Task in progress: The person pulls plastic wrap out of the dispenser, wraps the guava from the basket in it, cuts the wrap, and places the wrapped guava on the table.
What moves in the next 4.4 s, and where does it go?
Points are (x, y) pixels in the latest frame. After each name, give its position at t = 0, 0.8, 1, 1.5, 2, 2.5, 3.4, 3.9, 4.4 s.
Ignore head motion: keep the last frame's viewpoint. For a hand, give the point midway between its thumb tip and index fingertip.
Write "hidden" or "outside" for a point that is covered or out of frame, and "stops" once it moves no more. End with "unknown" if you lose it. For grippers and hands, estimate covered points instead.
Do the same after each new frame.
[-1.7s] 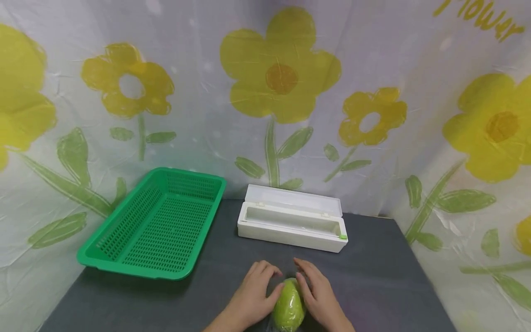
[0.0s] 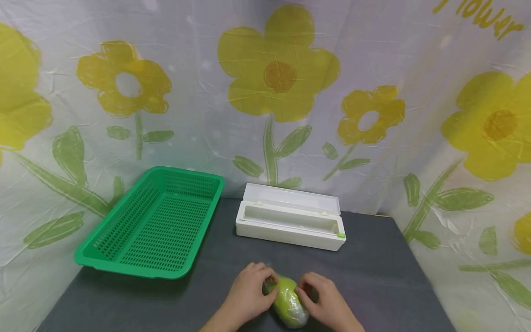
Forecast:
green guava in plastic wrap: (288, 302) (283, 296) (282, 297) (280, 300) (278, 300) (278, 297) (279, 293) stops
left hand: (273, 287) (276, 287) (275, 285) (275, 292) (277, 302) (277, 295) (277, 290) (277, 283) (279, 293)
right hand: (291, 291) (287, 290) (283, 282) (277, 281) (274, 283) (273, 280) (267, 279) (270, 276) (270, 268)

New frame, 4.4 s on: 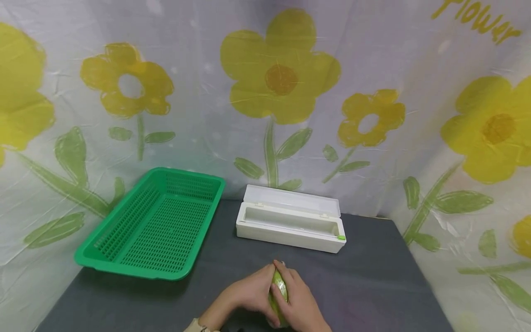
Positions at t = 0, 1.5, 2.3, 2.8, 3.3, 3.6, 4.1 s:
left hand: (279, 295) (278, 290) (280, 294) (282, 293) (281, 293) (280, 292) (274, 285)
right hand: (270, 269) (274, 290) (278, 289) (279, 287) (278, 297) (280, 309) (294, 273)

